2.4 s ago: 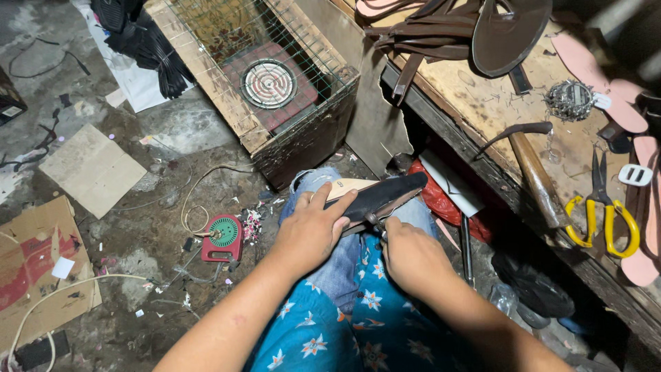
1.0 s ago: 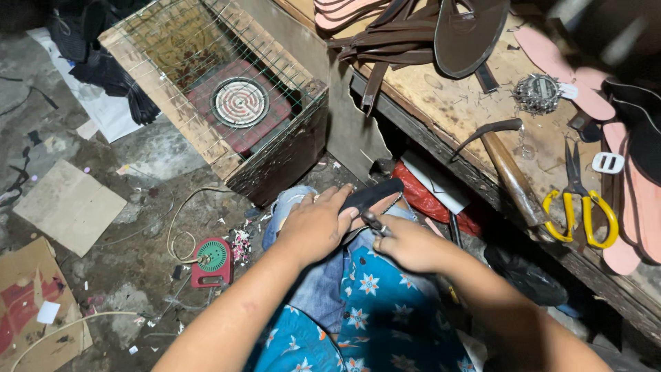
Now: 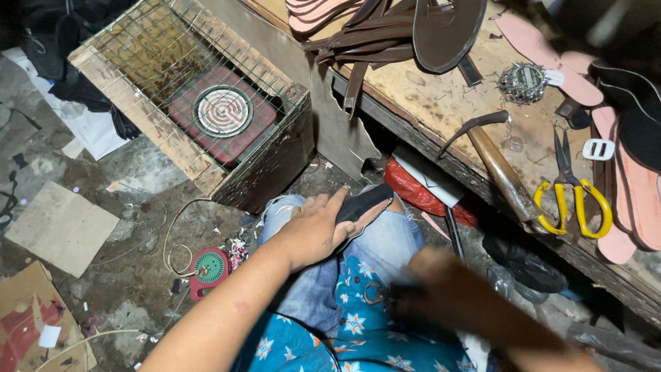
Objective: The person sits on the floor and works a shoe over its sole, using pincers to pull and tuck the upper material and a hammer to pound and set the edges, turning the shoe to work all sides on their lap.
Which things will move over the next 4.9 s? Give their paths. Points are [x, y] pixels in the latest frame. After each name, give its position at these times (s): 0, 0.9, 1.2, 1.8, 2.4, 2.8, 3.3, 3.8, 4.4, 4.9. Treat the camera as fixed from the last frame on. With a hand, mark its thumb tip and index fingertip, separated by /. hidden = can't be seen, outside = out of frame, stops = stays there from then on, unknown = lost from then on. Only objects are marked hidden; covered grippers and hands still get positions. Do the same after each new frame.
black shoe on a wooden last: [356, 209] [340, 228] [336, 227] [333, 233] [325, 233] [334, 227] [369, 225] [324, 227] [351, 227] [359, 223]
metal pincers: [390, 295] [390, 295] [390, 295] [390, 295] [390, 295] [390, 295] [390, 295] [390, 295] [390, 295] [408, 271]
wooden-handled hammer: [492, 160] [438, 221] [392, 214] [369, 231] [347, 232] [437, 197] [484, 154] [507, 166] stops
left hand: [351, 227]/[341, 189] [335, 243]/[341, 217] [329, 242]/[335, 206] [311, 251]/[319, 212] [299, 250]/[303, 217] [301, 250]/[309, 216] [367, 245]/[358, 215] [286, 234]/[289, 214] [355, 235]/[349, 203] [359, 235]/[355, 206]
right hand: [401, 312]/[403, 275] [420, 244]/[415, 238] [385, 236]/[396, 220] [372, 252]/[382, 229] [352, 262]/[365, 243] [405, 227]/[407, 226] [490, 187]/[509, 164] [415, 229]/[421, 199] [405, 209]/[404, 198] [397, 287]/[412, 287]

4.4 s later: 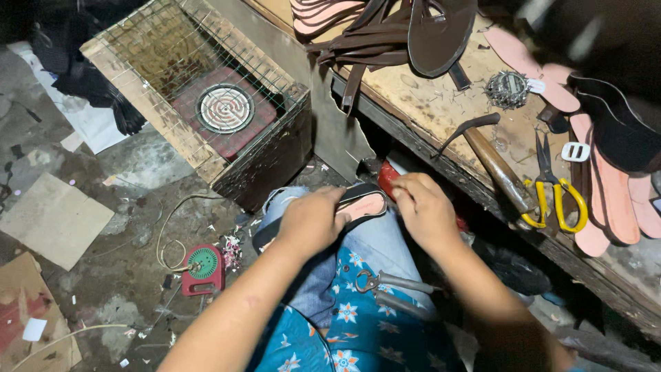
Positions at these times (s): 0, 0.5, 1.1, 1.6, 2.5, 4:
black shoe on a wooden last: [346, 210] [354, 208] [340, 211] [352, 205] [356, 202] [323, 217]
metal pincers: [393, 289] [398, 259] [381, 237] [381, 227] [379, 239] [338, 248]
left hand: [349, 217]/[344, 188] [354, 219]/[350, 192] [352, 230]/[354, 201] [353, 222]/[349, 191] [358, 210]/[338, 202] [309, 261]/[295, 215]
right hand: [397, 193]/[395, 184] [387, 267]/[401, 269] [384, 247]/[398, 241] [390, 247]/[395, 239] [391, 253]/[392, 233] [338, 268]/[337, 248]

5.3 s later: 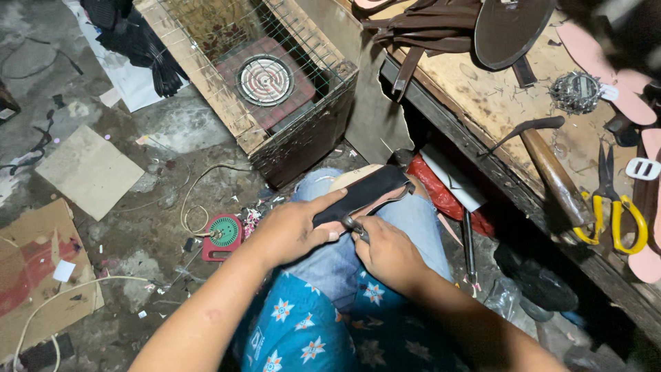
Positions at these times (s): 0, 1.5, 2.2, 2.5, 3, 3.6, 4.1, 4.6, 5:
black shoe on a wooden last: [356, 198] [368, 194] [373, 191] stops
metal pincers: [357, 228] [365, 224] [368, 219] [369, 219] [370, 221] [373, 220] [373, 222] [382, 214] [377, 215]
left hand: [337, 235]/[342, 193] [349, 219]/[354, 190] [356, 210]/[363, 183] [357, 207]/[365, 179] [362, 211]/[368, 181] [364, 212]/[369, 180] [364, 212]/[368, 178] [368, 213]/[370, 177] [368, 207]/[367, 173]
right hand: [358, 241]/[356, 223] [378, 243]/[382, 237] [377, 241]/[383, 228] [383, 235]/[387, 226] [393, 228]/[394, 221] [385, 239]/[393, 231] [395, 228]/[397, 225] [404, 224]/[406, 208] [401, 225]/[406, 219]

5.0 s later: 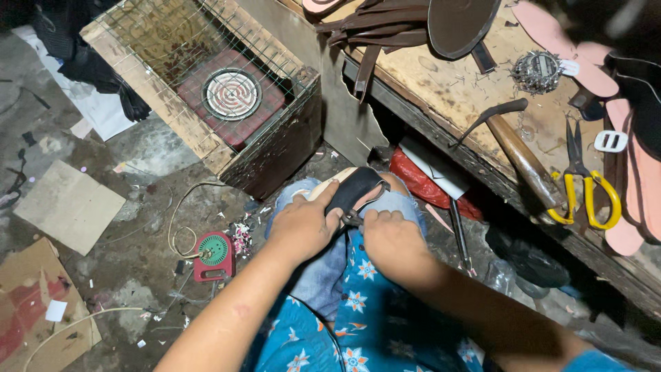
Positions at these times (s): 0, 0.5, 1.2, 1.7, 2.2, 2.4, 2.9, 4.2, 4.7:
black shoe on a wooden last: [346, 195] [346, 193] [348, 189] [352, 189] [338, 217] [354, 195] [333, 223] [331, 224] [326, 223]
metal pincers: [354, 219] [359, 222] [358, 211] [369, 223] [390, 276] stops
wooden-handled hammer: [514, 151] [514, 151] [514, 151] [514, 151] [514, 151] [508, 135] [440, 200] [411, 226] [356, 232]
left hand: [340, 215]/[335, 180] [340, 216]/[331, 181] [343, 204]/[329, 177] [347, 206]/[325, 191] [358, 197]/[329, 194] [354, 209]/[325, 169] [311, 250]/[312, 234] stops
right hand: [377, 228]/[381, 221] [379, 229]/[381, 218] [383, 218]/[384, 208] [388, 229]/[389, 219] [424, 252]/[427, 219] [494, 179]/[521, 147] [435, 228]/[437, 215] [371, 249]/[381, 219] [350, 262]/[356, 233]

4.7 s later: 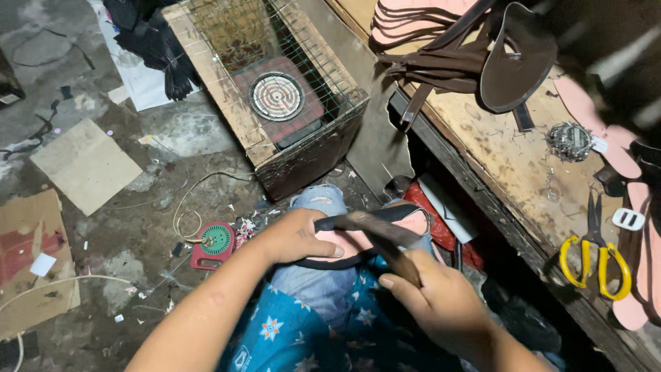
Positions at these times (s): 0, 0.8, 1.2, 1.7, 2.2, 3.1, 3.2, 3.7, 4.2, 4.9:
black shoe on a wooden last: [356, 237] [357, 234] [355, 232] [347, 242] [357, 235] [358, 221] [359, 220] [354, 218] [360, 218] [363, 207]
wooden-handled hammer: [390, 250] [434, 229] [373, 251] [397, 247] [357, 255] [366, 224] [365, 223] [402, 222] [424, 224] [463, 214]
left hand: [338, 254]/[337, 245] [335, 252]/[335, 243] [336, 250]/[335, 239] [325, 261]/[330, 246] [323, 258]/[336, 242] [310, 239]/[325, 211] [310, 240]/[325, 211] [316, 237]/[329, 210] [313, 238]/[328, 207] [317, 237]/[323, 203]
right hand: [380, 278]/[387, 252] [426, 261]/[436, 252] [374, 274]/[392, 268] [373, 277]/[383, 266] [359, 286]/[374, 273] [381, 259]/[381, 217] [380, 260]/[379, 219] [409, 259]/[417, 225] [427, 255]/[436, 222] [465, 241]/[478, 213]

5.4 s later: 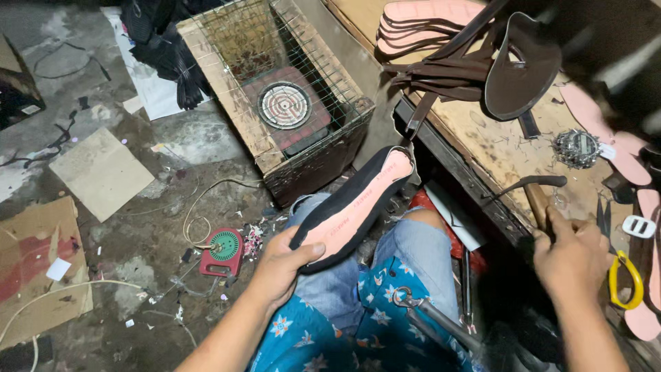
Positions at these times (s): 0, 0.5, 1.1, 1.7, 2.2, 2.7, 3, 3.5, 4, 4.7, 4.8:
black shoe on a wooden last: [351, 210] [371, 244] [337, 226] [341, 237] [370, 268] [357, 266] [322, 272] [314, 269] stops
metal pincers: [429, 315] [425, 317] [424, 318] [422, 298] hidden hidden hidden [424, 327] stops
wooden-handled hammer: [537, 203] [543, 222] [543, 222] [543, 222] [543, 222] [543, 222] [543, 222] [539, 204] [455, 227] [454, 225] [458, 220]
left hand: [321, 248]/[327, 229] [342, 245]/[373, 228] [307, 210]/[349, 211] [324, 235]/[354, 228] [357, 291]/[372, 268] [320, 239]/[339, 220] [300, 202]/[317, 209] [280, 202]/[301, 217] [289, 209]/[299, 224] [280, 213]/[297, 232] [282, 213]/[295, 230]
right hand: [536, 233]/[549, 207] [391, 280]/[389, 256] [439, 340]/[435, 316] [407, 307]/[407, 278] [384, 243]/[400, 207] [363, 268]/[367, 242] [356, 282]/[348, 257] [527, 225]/[559, 220] [443, 273]/[425, 266] [432, 267]/[423, 250] [500, 290]/[479, 262]

